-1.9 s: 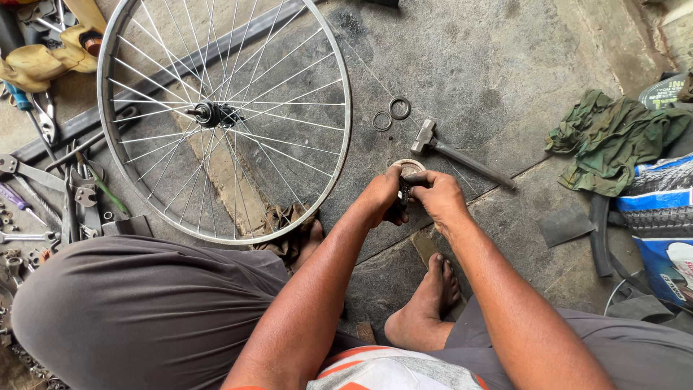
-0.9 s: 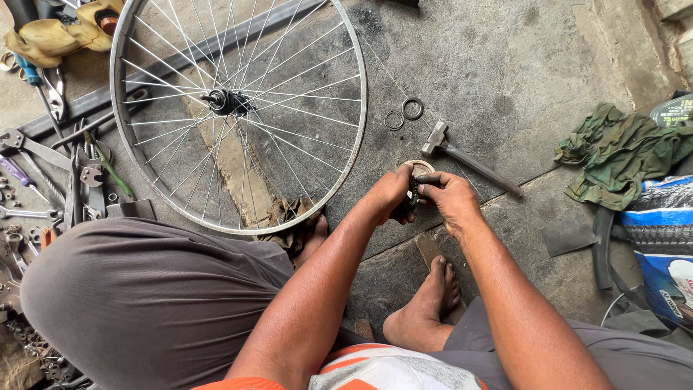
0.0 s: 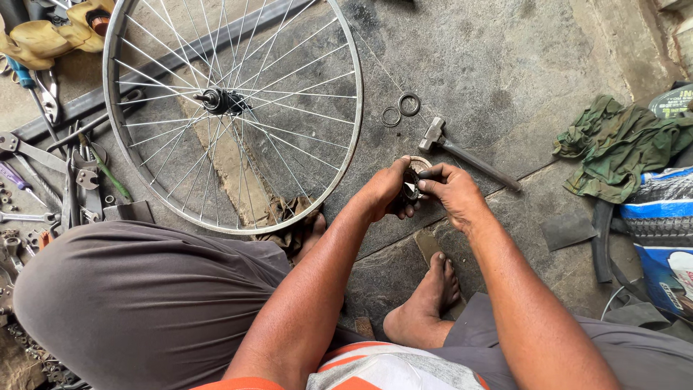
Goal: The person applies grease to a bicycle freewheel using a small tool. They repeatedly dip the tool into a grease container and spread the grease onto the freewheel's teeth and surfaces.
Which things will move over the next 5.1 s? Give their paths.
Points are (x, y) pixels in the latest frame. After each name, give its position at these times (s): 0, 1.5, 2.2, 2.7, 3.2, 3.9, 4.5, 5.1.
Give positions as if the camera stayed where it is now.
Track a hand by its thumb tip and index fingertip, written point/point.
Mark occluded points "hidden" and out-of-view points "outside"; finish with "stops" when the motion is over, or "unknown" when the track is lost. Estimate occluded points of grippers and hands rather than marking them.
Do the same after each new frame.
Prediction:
black bicycle freewheel: (409, 188) (409, 187) (410, 187) (386, 192) (387, 183) (382, 182) (383, 186) (390, 167)
small round grease container: (419, 169) (419, 169) (419, 169) (419, 169) (419, 169) (419, 169) (419, 169) (418, 184)
left hand: (404, 157)/(418, 190) (401, 157)/(418, 186) (405, 158)/(418, 188) (382, 158)/(387, 178) (381, 157)/(389, 176) (379, 155)/(384, 172) (379, 159)/(384, 176) (382, 139)/(384, 152)
right hand: (420, 183)/(421, 175) (422, 179)/(417, 171) (424, 180)/(423, 171) (428, 183)/(424, 177) (417, 185)/(410, 174) (469, 156)/(463, 154) (457, 177)/(462, 170) (436, 193)/(439, 176)

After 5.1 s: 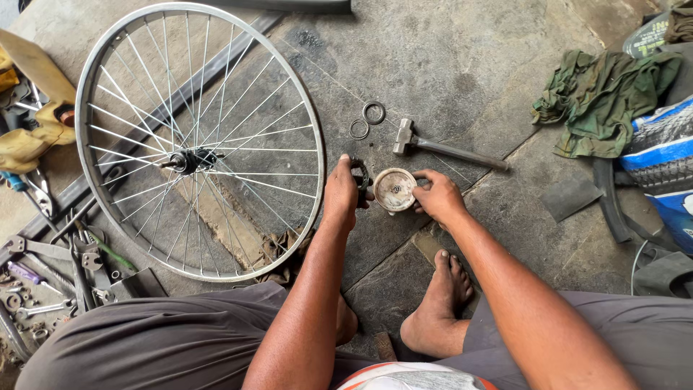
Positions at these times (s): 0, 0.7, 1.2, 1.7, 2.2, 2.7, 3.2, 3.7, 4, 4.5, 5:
black bicycle freewheel: (361, 182) (330, 150) (233, 155) (240, 154) (236, 155) (230, 154) (266, 154) (344, 204) (368, 215) (384, 213) (400, 215)
small round grease container: (395, 190) (383, 233) stops
left hand: (343, 160)/(353, 169) (298, 137)/(334, 135) (195, 164)/(220, 128) (205, 161)/(231, 132) (202, 161)/(227, 131) (199, 161)/(219, 136) (221, 148)/(265, 131) (314, 176)/(353, 191) (344, 183)/(376, 206) (365, 180)/(394, 204) (383, 180)/(401, 208)
right hand: (416, 193)/(416, 175) (402, 194)/(401, 186) (370, 170)/(374, 172) (362, 174)/(365, 165) (331, 117)/(330, 117) (301, 103)/(304, 99) (310, 110)/(318, 96) (368, 186)/(369, 186) (383, 201)/(382, 199) (405, 199)/(404, 192) (411, 210)/(410, 198)

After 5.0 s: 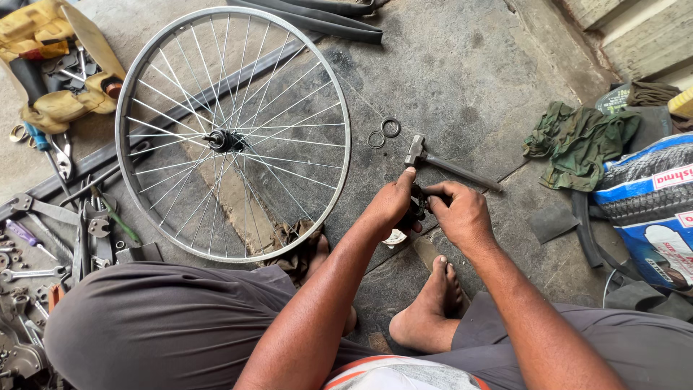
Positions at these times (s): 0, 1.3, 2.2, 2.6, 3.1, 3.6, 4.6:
black bicycle freewheel: (417, 203) (394, 196) (383, 204) (380, 208) (381, 205) (379, 206) (376, 225)
left hand: (409, 169)/(417, 199) (385, 167)/(394, 194) (373, 179)/(391, 192) (374, 184)/(383, 202) (375, 182)/(383, 200) (370, 180)/(376, 199) (364, 205)/(378, 215)
right hand: (428, 199)/(427, 190) (405, 238)/(406, 229) (402, 235)/(412, 228) (407, 221)/(407, 218) (395, 229)/(394, 219) (395, 231)/(392, 224) (397, 215)/(397, 214)

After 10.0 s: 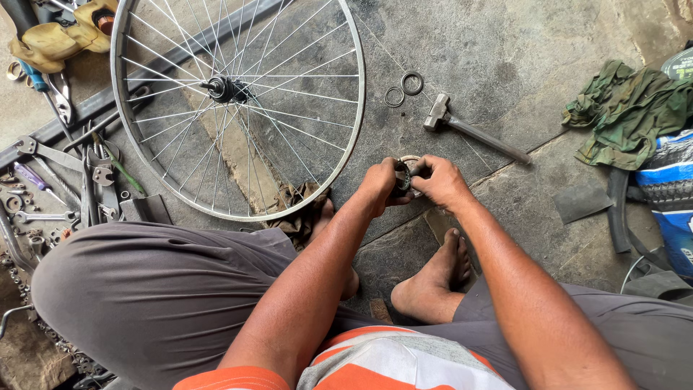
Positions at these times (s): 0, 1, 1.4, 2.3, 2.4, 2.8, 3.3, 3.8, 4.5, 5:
left hand: (390, 164)/(402, 172) (395, 160)/(409, 169) (396, 159)/(410, 168) (388, 151)/(401, 166) (385, 144)/(396, 166) (383, 150)/(394, 166) (389, 155)/(402, 177) (395, 159)/(406, 174) (400, 160)/(411, 172) (392, 154)/(403, 168)
right hand: (413, 183)/(416, 176) (419, 170)/(420, 162) (419, 167)/(421, 160) (428, 169)/(427, 151) (440, 169)/(440, 159) (415, 184)/(417, 175) (417, 187)/(424, 177) (417, 177)/(420, 176) (416, 177)/(418, 176) (427, 169)/(428, 163)

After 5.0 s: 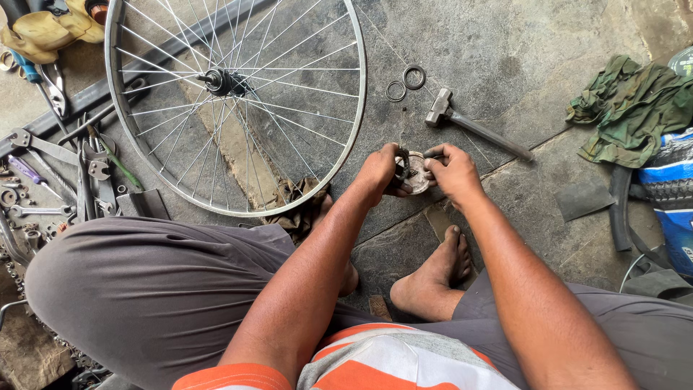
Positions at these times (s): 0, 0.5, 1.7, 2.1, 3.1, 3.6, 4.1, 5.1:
right hand: (427, 164)/(427, 158) (416, 175)/(420, 173) (418, 175)/(423, 171) (417, 175)/(410, 168) (411, 185)/(416, 170) (413, 172)/(413, 170) (417, 166)/(418, 161) (415, 176)/(412, 169)

